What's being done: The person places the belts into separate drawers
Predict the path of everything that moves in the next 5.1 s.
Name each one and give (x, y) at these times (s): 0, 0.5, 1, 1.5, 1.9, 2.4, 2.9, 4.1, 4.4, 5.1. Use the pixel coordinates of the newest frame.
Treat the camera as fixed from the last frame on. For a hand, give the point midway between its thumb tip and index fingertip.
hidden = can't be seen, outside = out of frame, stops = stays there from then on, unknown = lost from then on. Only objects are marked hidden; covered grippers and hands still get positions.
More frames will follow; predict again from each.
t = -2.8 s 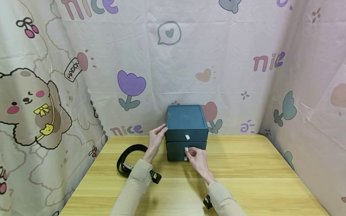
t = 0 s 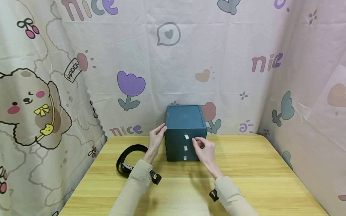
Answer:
teal bottom drawer with white pull tab: (185, 157) (185, 157) (185, 157) (185, 156) (185, 156) (185, 156) (185, 157) (186, 161) (185, 162) (186, 166)
left hand: (161, 125) (159, 131) (176, 156) (183, 162) (183, 161) (183, 162) (183, 162) (183, 170) (183, 172) (183, 178)
right hand: (190, 141) (202, 124) stops

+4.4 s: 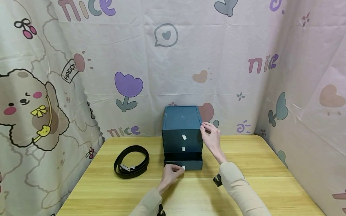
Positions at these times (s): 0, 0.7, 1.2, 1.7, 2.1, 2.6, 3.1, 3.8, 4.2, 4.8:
teal bottom drawer with white pull tab: (183, 163) (184, 166) (184, 167) (184, 169) (185, 170) (185, 171) stops
left hand: (181, 173) (181, 179) (181, 182) (182, 186) (183, 189) (183, 191) (182, 193) (182, 194) (182, 195) (163, 172)

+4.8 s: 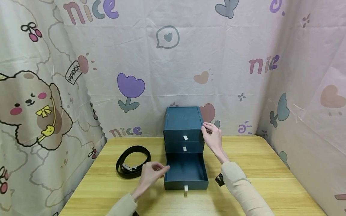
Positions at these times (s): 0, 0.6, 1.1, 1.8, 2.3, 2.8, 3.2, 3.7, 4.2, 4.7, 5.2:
coiled black belt with silver buckle: (133, 161) (133, 161) (133, 161) (136, 160) (138, 161) (138, 161) (140, 161) (141, 159) (143, 159) (150, 161) (158, 164)
left hand: (164, 171) (144, 164) (143, 166) (146, 168) (148, 169) (147, 168) (147, 168) (148, 167) (150, 167) (158, 172) (166, 176)

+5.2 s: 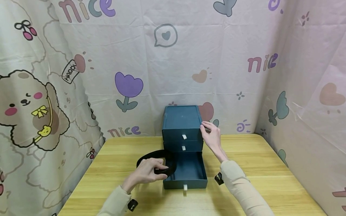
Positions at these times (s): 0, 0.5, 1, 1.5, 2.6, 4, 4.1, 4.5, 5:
coiled black belt with silver buckle: (157, 164) (165, 165) (176, 165) (182, 166) stops
left hand: (165, 175) (173, 177) (185, 176) (190, 176) (189, 175) (187, 176) (187, 176) (186, 174) (183, 177)

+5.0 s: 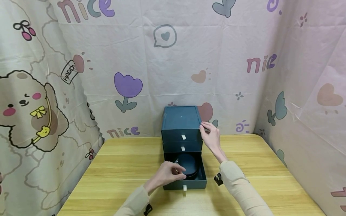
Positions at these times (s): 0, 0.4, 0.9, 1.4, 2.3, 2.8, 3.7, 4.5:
teal bottom drawer with white pull tab: (185, 174) (185, 174) (185, 174) (184, 174) (184, 171) (184, 169) (183, 166) (184, 164)
left hand: (182, 177) (180, 183) (180, 192) (182, 195) (182, 187) (182, 184) (182, 178) (182, 174)

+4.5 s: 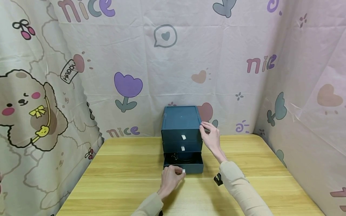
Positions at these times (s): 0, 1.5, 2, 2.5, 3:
teal bottom drawer with white pull tab: (183, 164) (183, 160) (182, 159) stops
left hand: (182, 174) (181, 166) (181, 163) (181, 162) (180, 160)

